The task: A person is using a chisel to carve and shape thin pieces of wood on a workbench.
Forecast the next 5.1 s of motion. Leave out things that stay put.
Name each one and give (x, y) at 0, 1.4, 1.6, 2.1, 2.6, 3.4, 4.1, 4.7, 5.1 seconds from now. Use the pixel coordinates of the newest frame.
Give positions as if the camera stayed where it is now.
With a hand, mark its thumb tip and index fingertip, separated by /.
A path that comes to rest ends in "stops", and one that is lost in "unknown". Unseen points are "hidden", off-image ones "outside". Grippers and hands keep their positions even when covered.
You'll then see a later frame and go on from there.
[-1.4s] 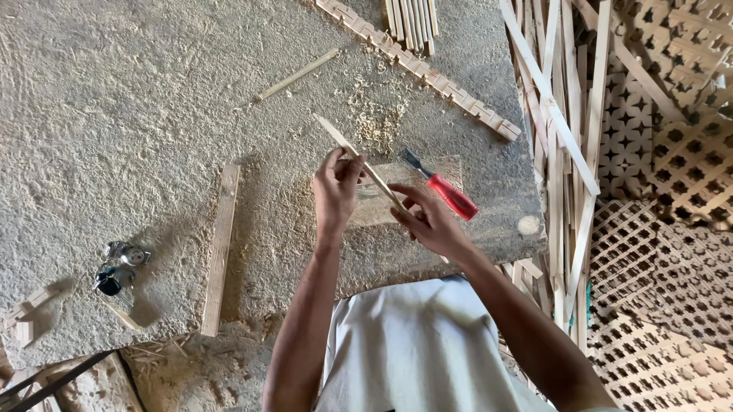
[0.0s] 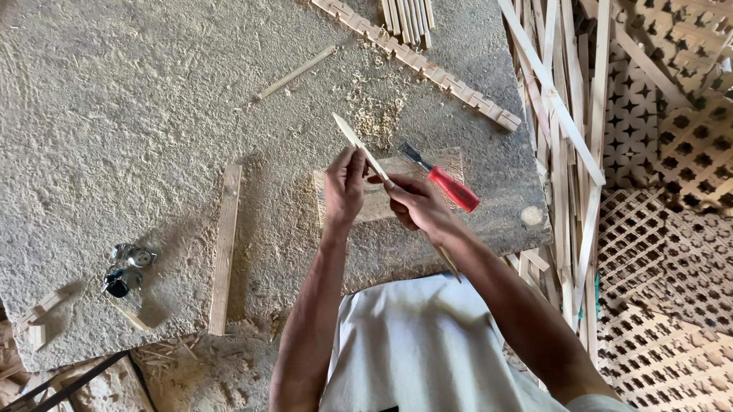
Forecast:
thin pointed wooden stick: (395, 192) (395, 195) (395, 194) (394, 198) (395, 197) (395, 189) (400, 176) (403, 187) (403, 194)
left hand: (361, 154)/(369, 170) (358, 156)/(357, 165) (366, 166)/(365, 155) (362, 178)/(366, 169) (361, 169)/(358, 169) (356, 158)/(354, 158) (359, 153)/(362, 160) (378, 156)/(362, 126) (369, 149)/(380, 144)
right hand: (385, 181)/(374, 187) (397, 206)/(387, 194) (396, 201)/(388, 196) (391, 199)/(381, 198) (386, 198)/(382, 190) (388, 191)/(380, 180) (397, 179)/(388, 165) (394, 192)/(391, 176) (395, 195)/(395, 179)

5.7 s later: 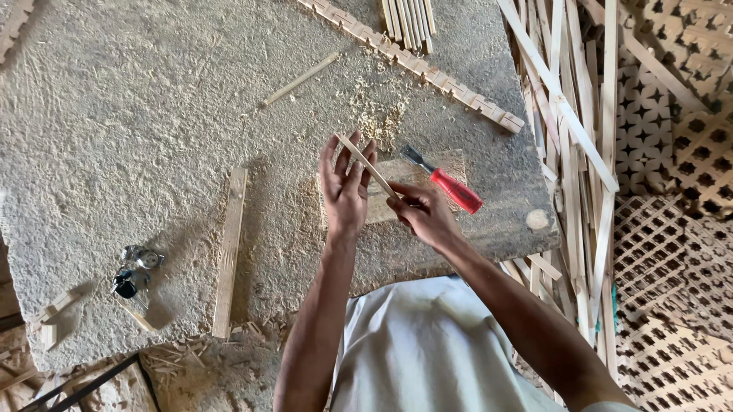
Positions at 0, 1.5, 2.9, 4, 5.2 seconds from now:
left hand: (356, 163)/(335, 135) (363, 170)/(364, 177) (367, 170)/(363, 187) (352, 171)/(353, 180) (387, 184)/(394, 188)
right hand: (392, 200)/(390, 183) (394, 197)/(388, 181) (394, 197)/(386, 179) (392, 203)/(387, 186) (393, 215)/(393, 171)

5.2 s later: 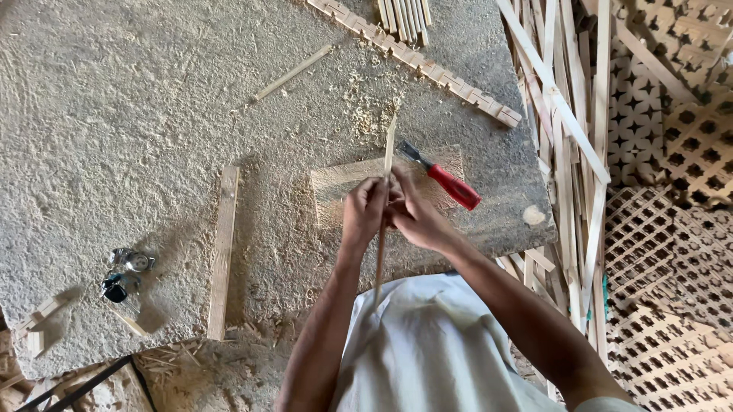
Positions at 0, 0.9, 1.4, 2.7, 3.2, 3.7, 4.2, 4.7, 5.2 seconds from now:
red-handled chisel: (441, 176) (422, 177) (404, 167) (397, 153) (397, 161) (399, 160) (397, 161) (390, 146) (393, 156)
left hand: (383, 182)/(391, 186) (378, 166)/(372, 150) (375, 163)/(374, 148) (375, 160)/(375, 147) (374, 158)/(373, 142) (373, 162)/(377, 142) (374, 160)/(378, 139) (376, 155)/(385, 132) (374, 163)/(372, 153)
right hand: (391, 214)/(390, 169) (422, 188)/(416, 162) (403, 175)/(398, 150) (400, 159)/(390, 139) (396, 171)/(390, 151) (397, 173)/(391, 149) (398, 175)/(390, 152) (393, 156)/(381, 133) (394, 166)/(384, 144)

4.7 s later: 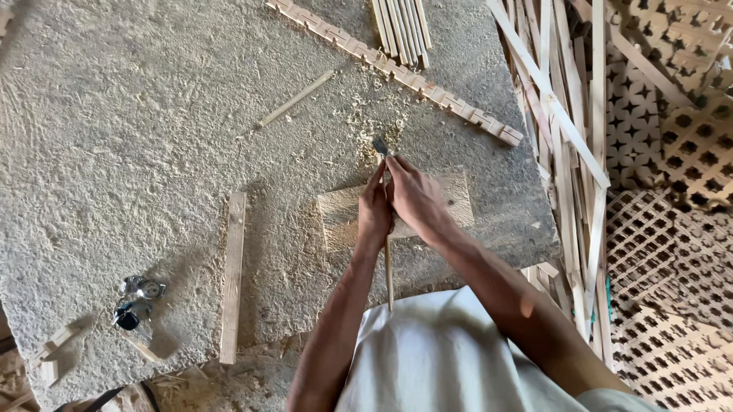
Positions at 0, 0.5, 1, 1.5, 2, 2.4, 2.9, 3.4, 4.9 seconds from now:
red-handled chisel: (397, 175) (401, 186) (410, 199) (407, 200) (407, 195) (405, 194) (405, 190) (404, 195) (409, 190)
left hand: (383, 180)/(390, 158) (380, 188)/(378, 177) (385, 195)/(385, 183) (387, 192)/(385, 178) (392, 194)/(391, 171) (388, 192)/(386, 171) (391, 190)/(388, 168) (387, 191)/(378, 173) (403, 197)/(388, 168)
right hand: (400, 183)/(387, 160) (402, 194)/(391, 172) (409, 211)/(400, 186) (409, 208)/(400, 186) (413, 212)/(398, 182) (421, 208)/(399, 180) (420, 197)/(400, 173) (409, 201)/(397, 185) (413, 211)/(405, 177)

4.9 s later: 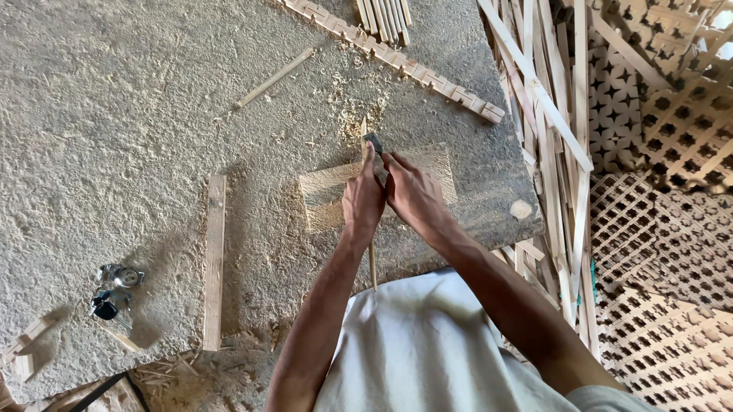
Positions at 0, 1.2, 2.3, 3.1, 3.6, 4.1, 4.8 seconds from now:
red-handled chisel: (389, 168) (389, 167) (387, 163) (388, 154) (389, 176) (393, 180) (390, 185)
left hand: (384, 175)/(368, 146) (379, 173)/(369, 143) (369, 172)/(365, 146) (370, 169)/(358, 147) (366, 173)/(360, 154) (373, 170)/(367, 158) (371, 174)/(366, 161)
right hand: (395, 190)/(386, 155) (392, 175)/(381, 155) (399, 175)/(380, 153) (395, 166)/(380, 142) (391, 190)/(381, 165) (394, 188)/(384, 166) (391, 194)/(381, 172)

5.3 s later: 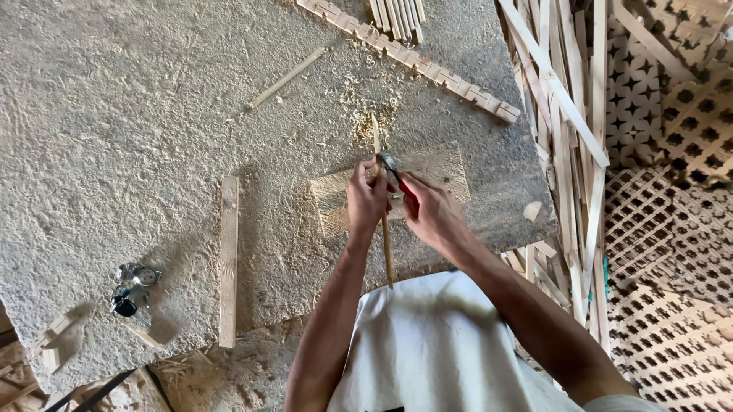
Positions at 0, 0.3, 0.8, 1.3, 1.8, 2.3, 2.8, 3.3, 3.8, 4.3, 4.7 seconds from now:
red-handled chisel: (404, 188) (402, 187) (403, 182) (404, 191) (407, 194) (410, 189) (406, 192) (402, 190) (403, 186) (402, 172) (403, 190)
left hand: (381, 172)/(377, 163) (376, 171)/(374, 165) (382, 171)/(379, 161) (379, 172)/(375, 163) (374, 168)/(370, 158) (386, 173)/(397, 179) (378, 166)/(381, 190) (384, 170)/(377, 189) (388, 159)/(390, 187) (386, 164)/(387, 194) (389, 167)/(377, 192)
right hand: (405, 200)/(396, 177) (405, 199)/(393, 176) (407, 192)/(396, 171) (404, 201)/(396, 180) (409, 206)/(405, 176) (409, 200)/(407, 175) (409, 200)/(405, 177) (403, 201)/(395, 179) (401, 199)/(392, 173) (400, 180)/(393, 156) (406, 204)/(396, 184)

